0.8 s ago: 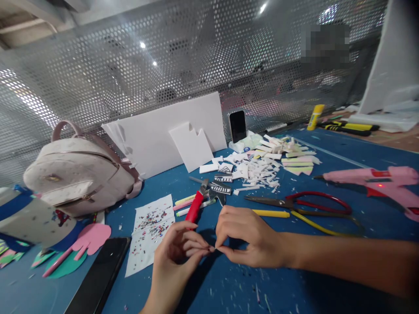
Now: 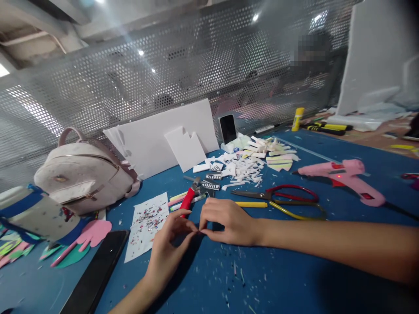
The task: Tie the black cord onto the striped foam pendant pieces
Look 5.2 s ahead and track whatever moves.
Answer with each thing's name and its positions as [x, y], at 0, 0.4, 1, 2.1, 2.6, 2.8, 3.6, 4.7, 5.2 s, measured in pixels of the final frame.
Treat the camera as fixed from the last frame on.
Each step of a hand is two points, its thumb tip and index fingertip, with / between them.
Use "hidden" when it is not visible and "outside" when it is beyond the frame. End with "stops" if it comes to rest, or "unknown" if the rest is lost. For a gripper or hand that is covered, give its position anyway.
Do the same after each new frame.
thin black cord: [198, 231] [205, 229] [217, 226] hidden hidden hidden hidden hidden hidden
left hand: [196, 230]/[192, 213] [185, 230]/[205, 223] [195, 219]/[217, 212] [167, 304]/[167, 301] [163, 302]/[165, 307] [164, 301]/[164, 308] [169, 305]/[169, 313] [190, 256]/[189, 257] [201, 230]/[198, 228]
right hand: [203, 230]/[204, 232] [206, 211]/[201, 213] [200, 211]/[200, 211] [199, 226]/[201, 227] [198, 228]/[202, 229] [199, 227]/[202, 231] [198, 227]/[201, 231] [199, 223]/[203, 224] [202, 222]/[204, 226]

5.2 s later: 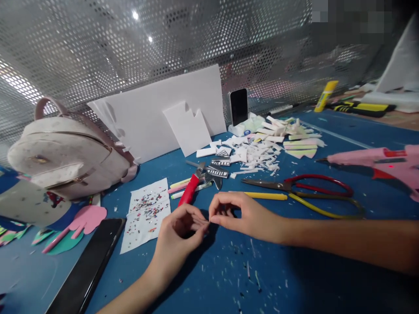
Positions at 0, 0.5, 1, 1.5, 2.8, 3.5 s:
left hand: [208, 226]/[204, 223] [206, 222]/[198, 212] [206, 223]/[199, 212] [208, 227]/[202, 215] [205, 227]/[201, 219] [217, 251]/[207, 236]
right hand: [211, 218]/[212, 222] [216, 221]/[219, 224] [217, 222]/[220, 224] [216, 225]/[220, 227] [215, 222]/[214, 225] [216, 207]/[211, 209]

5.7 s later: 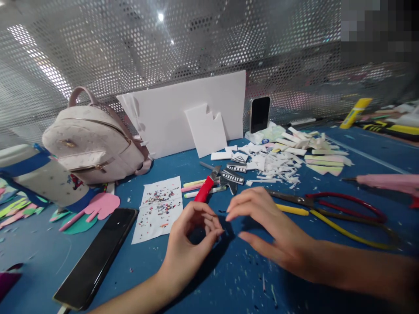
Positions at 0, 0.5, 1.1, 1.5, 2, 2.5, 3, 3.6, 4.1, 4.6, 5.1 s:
left hand: [222, 226]/[215, 217] [224, 228]/[218, 216] [223, 234]/[215, 216] [222, 235]/[216, 215] [222, 234]/[217, 211] [222, 234]/[219, 211] [221, 234]/[219, 212] [221, 236]/[221, 212] [222, 235]/[220, 212] [223, 236]/[224, 212] [227, 235]/[232, 219]

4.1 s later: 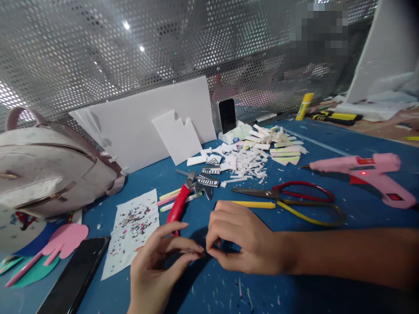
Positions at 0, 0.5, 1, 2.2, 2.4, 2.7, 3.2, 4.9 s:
left hand: [192, 249]/[186, 226] [194, 250]/[190, 225] [198, 248]/[198, 231] [193, 310]/outside [195, 292]/[221, 300] [192, 249]/[202, 253] [191, 248]/[200, 253] outside/[272, 298]
right hand: [210, 246]/[213, 249] [210, 246]/[213, 249] [208, 251]/[211, 253] [212, 228]/[211, 231] [212, 230]/[207, 231] [209, 260]/[198, 247] [206, 269]/[205, 258] [206, 217]/[207, 220]

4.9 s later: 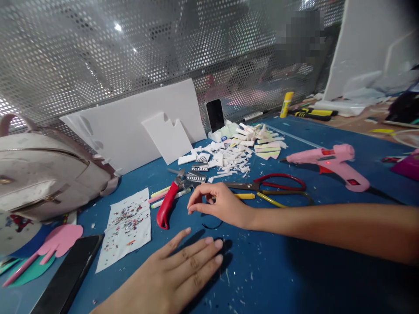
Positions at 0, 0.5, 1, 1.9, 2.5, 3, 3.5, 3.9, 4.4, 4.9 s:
thin black cord: [211, 228] [211, 228] [211, 228] [211, 228] [211, 228] [211, 228] [198, 219] [188, 213] [188, 209] [188, 209]
left hand: [211, 308]/[238, 268] outside/[237, 292] outside/[292, 262] unknown
right hand: [188, 208]/[190, 210] [187, 206]/[189, 206] [188, 201]/[189, 201] [190, 201]/[191, 202] [190, 202]/[190, 202] [191, 204]/[192, 203] [190, 203]/[191, 207] [196, 210]/[196, 215] [198, 208]/[199, 212] [199, 208]/[199, 212]

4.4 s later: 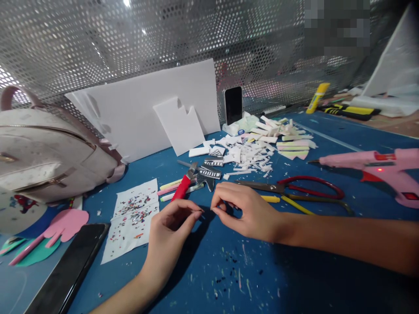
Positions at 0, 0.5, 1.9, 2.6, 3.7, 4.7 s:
thin black cord: [207, 208] [207, 208] [207, 208] [208, 209] [208, 210] [224, 210]
left hand: [200, 211]/[200, 209] [200, 212]/[201, 211] [199, 212]/[197, 207] [199, 214]/[202, 213] [200, 215]/[203, 214] [199, 223]/[205, 231]
right hand: [217, 208]/[219, 213] [217, 208]/[219, 213] [218, 211]/[219, 215] [218, 212]/[219, 215] [217, 214]/[219, 218] [216, 191]/[213, 195]

